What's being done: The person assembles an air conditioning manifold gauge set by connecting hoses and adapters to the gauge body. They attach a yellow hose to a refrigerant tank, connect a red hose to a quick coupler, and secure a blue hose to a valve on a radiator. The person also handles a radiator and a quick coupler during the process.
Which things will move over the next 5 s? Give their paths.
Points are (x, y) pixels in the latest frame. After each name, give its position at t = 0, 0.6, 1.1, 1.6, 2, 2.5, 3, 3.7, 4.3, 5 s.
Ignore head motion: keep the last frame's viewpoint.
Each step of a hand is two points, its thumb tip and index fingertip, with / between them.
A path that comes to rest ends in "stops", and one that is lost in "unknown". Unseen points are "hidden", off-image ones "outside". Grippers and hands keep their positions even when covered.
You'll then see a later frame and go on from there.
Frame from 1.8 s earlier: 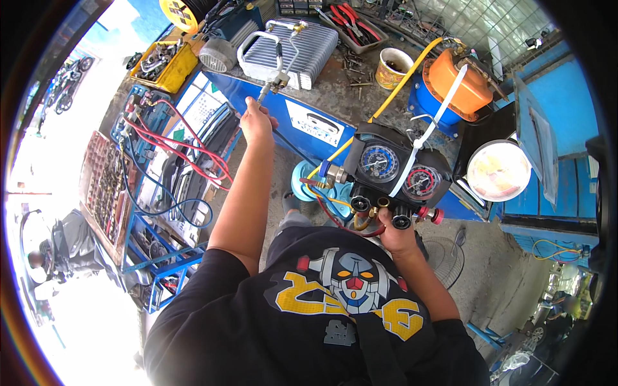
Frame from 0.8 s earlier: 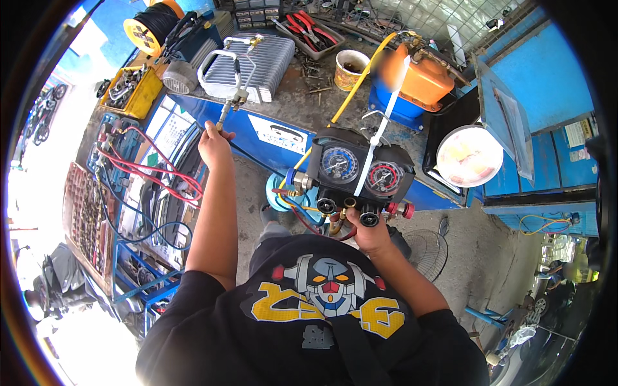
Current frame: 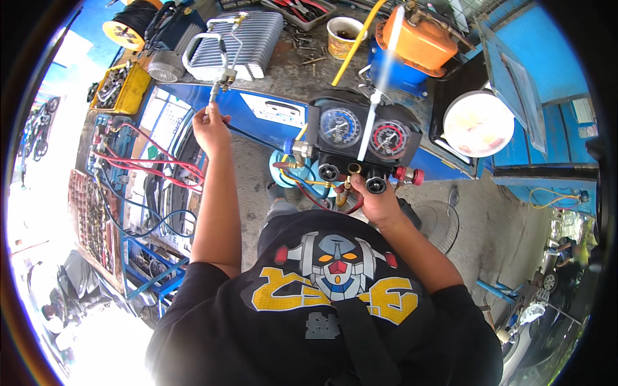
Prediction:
black manifold gauge set: (363, 142) (363, 146) (246, 155) (233, 154) (222, 140) (234, 120) (241, 117) (266, 135) (270, 146) (249, 154)
blue hose: (253, 140) (285, 149) (311, 115) (291, 102) (274, 94) hidden hidden hidden hidden (303, 142)
red hose: (319, 201) (321, 203) (265, 228) hidden hidden hidden (305, 167) (323, 176) (327, 182) (304, 178)
yellow hose: (352, 53) (360, 59) (353, 79) (350, 72) (338, 72) (359, 70) (362, 69) (366, 74) (361, 88) (348, 87)
left hand: (204, 103)/(219, 112) (246, 115)/(259, 113) (304, 83)/(317, 87) (286, 79)/(302, 86) (265, 77)/(285, 80) (281, 82)/(300, 85) (283, 91)/(301, 88) (309, 95)/(325, 98) (307, 97)/(326, 100) (277, 97)/(296, 93)
right hand: (351, 177)/(346, 169) (358, 187)/(350, 172) (274, 183)/(283, 189) (268, 172)/(281, 147) (248, 151)/(262, 131) (251, 130)/(269, 119) (262, 121)/(276, 115) (308, 159)/(309, 135) (362, 69)/(378, 52) outside

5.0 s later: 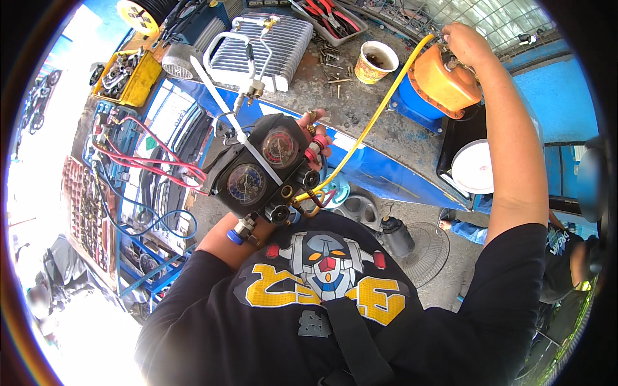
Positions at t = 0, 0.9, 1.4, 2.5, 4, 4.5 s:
yellow hose: (374, 118) (371, 118) (369, 120) (380, 105) (361, 127) (360, 125)
left hand: (301, 117)/(321, 115) (293, 124)/(313, 111) (293, 125)/(309, 113) (300, 125)/(315, 125) (303, 125)/(311, 129) (304, 126)/(318, 125)
right hand: (448, 36)/(445, 31) (447, 38)/(447, 31) (446, 38)/(447, 32) (309, 107)/(303, 103) (446, 32)/(446, 27) (446, 38)/(448, 36)

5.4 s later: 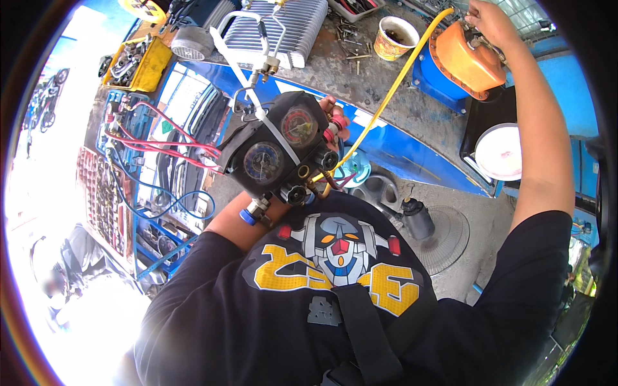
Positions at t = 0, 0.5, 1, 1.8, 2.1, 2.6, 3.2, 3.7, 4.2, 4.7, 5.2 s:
black manifold gauge set: (283, 149) (278, 146) (263, 149) (264, 151) (259, 153) (254, 139) (246, 121) (254, 129) (260, 131) (261, 135) (266, 135)
blue hose: hidden hidden (334, 151) (342, 157) (340, 157) (341, 153) (321, 145) (278, 194) (282, 199) (287, 201) (291, 204)
red hose: (333, 184) (332, 183) (338, 185) (343, 191) (343, 192) (345, 193) (308, 186) (263, 205) (266, 212) (271, 208) (272, 208)
yellow hose: (386, 101) (387, 105) (382, 118) (386, 126) (386, 128) (386, 131) (374, 111) (390, 86) (388, 101) (395, 96) (398, 98)
left hand: (324, 102)/(336, 105) (317, 100)/(326, 102) (309, 104)/(315, 103) (314, 109)/(323, 109) (310, 110)/(318, 109) (313, 94)/(324, 93) (312, 87)/(320, 93) (333, 95)/(343, 105) (336, 104)/(348, 112) (337, 103)/(347, 113) (338, 109)/(354, 113)

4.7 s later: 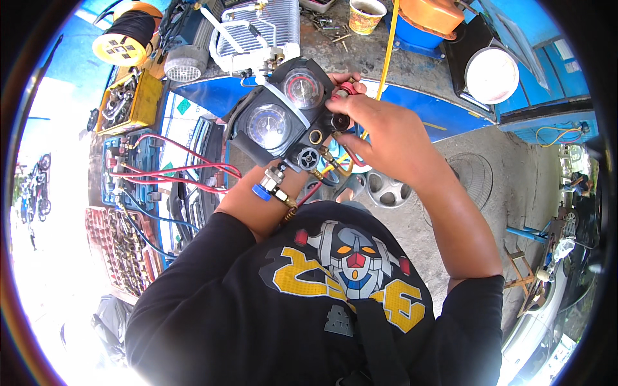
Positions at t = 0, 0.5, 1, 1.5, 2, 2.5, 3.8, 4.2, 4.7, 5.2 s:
blue hose: (326, 179) (331, 181) (328, 182) (359, 121) (359, 124) hidden (350, 126) (319, 182) (321, 179) (324, 184)
red hose: (313, 191) (314, 191) (311, 196) (312, 196) (309, 199) (310, 199) (301, 200) (305, 197) stops
yellow hose: (388, 53) (391, 54) (390, 61) (389, 74) (387, 76) (384, 74) (378, 81) (376, 81) (374, 93) (378, 89)
left hand: (343, 75)/(354, 80) (345, 78)/(359, 80) (334, 83)/(347, 81) (353, 76)/(361, 81) (355, 77)/(359, 84) (348, 78)/(357, 85) (346, 80)/(353, 86) (341, 80)/(351, 83) (345, 78)/(349, 84) (352, 79)/(370, 77)
right hand: (337, 136)/(348, 110) (329, 136)/(349, 111) (326, 133)/(334, 110) (309, 168)/(309, 143) (299, 165)/(311, 147) (318, 181)/(313, 170) (301, 177)/(292, 155) (322, 171)/(324, 136) (343, 166)/(344, 146) (321, 166)/(319, 157)

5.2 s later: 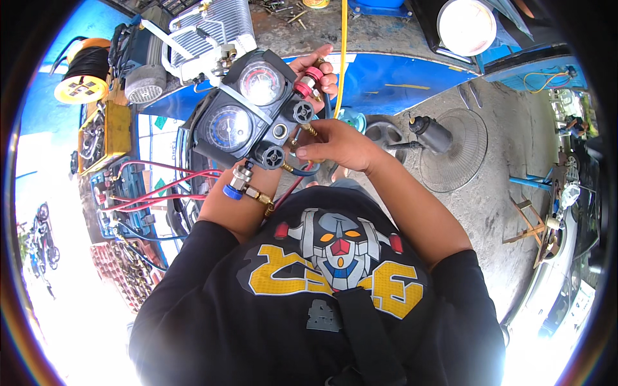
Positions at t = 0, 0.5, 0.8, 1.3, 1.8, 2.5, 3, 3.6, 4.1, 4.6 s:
black manifold gauge set: (251, 110) (256, 100) (377, 31) (414, 19) (407, 12) (410, 3) outside outside outside outside
blue hose: (307, 172) (305, 166) (337, 136) (356, 122) (349, 117) (350, 104) (351, 98) (344, 100) (342, 103) (333, 108)
red hose: (292, 187) (283, 183) (326, 161) (338, 156) (343, 158) (341, 164) (341, 162) (335, 159) (335, 157) (332, 151)
yellow hose: (343, 60) (334, 33) (316, 107) (343, 90) (343, 90) (345, 83) (348, 78) (337, 83) (331, 81) (321, 86)
left hand: (314, 56)/(332, 50) (295, 62)/(314, 55) (273, 58)/(277, 43) (315, 66)/(317, 63) (329, 89)/(328, 81) (314, 78)/(325, 63) (262, 69)/(323, 43) (287, 84)/(314, 50) (305, 87)/(311, 65) (293, 100)/(309, 73)
right hand: (298, 155)/(295, 145) (302, 128)/(300, 132) (396, 78)/(371, 81) (438, 65)/(401, 63) (434, 58)/(393, 57) (429, 58)/(397, 60) (431, 51)/(396, 53) (419, 45)/(383, 52) (407, 52)/(375, 57) (385, 52)/(363, 56)

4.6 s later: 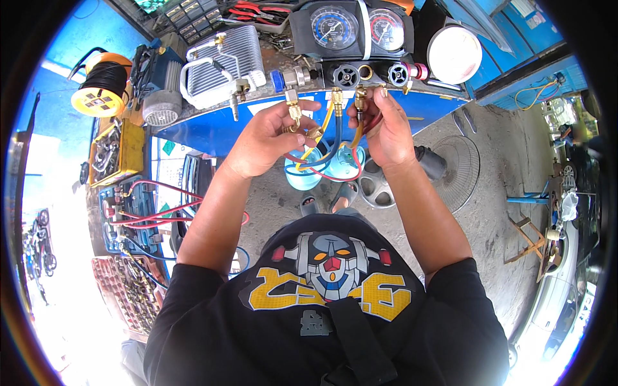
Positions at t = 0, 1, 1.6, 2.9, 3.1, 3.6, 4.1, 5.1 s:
black manifold gauge set: (357, 41) (370, 51) (371, 65) (366, 42) (362, 42) (348, 40) (342, 36) (327, 32)
blue hose: (336, 140) (308, 143) (315, 129) (318, 119) (316, 123) (310, 122) (304, 128) (301, 125)
red hose: (335, 179) (301, 179) (329, 152) (342, 169) (338, 176) (334, 177) (325, 187) (319, 194)
yellow hose: (325, 121) (310, 159) (330, 145) (323, 139) (323, 143) (316, 148) (307, 153) (306, 158)
left hand: (302, 133)/(315, 109) (264, 101)/(285, 103) (276, 81)/(292, 91) (272, 70)/(291, 80) (270, 74)/(290, 86) (258, 84)/(276, 93) (254, 89)/(272, 97) (285, 98)/(284, 87)
right hand: (380, 89)/(361, 94) (324, 149)/(314, 114) (330, 134)/(322, 111) (336, 120)/(328, 92) (336, 122)/(327, 94) (328, 126)/(315, 95) (322, 128)/(308, 95) (323, 113)/(303, 89)

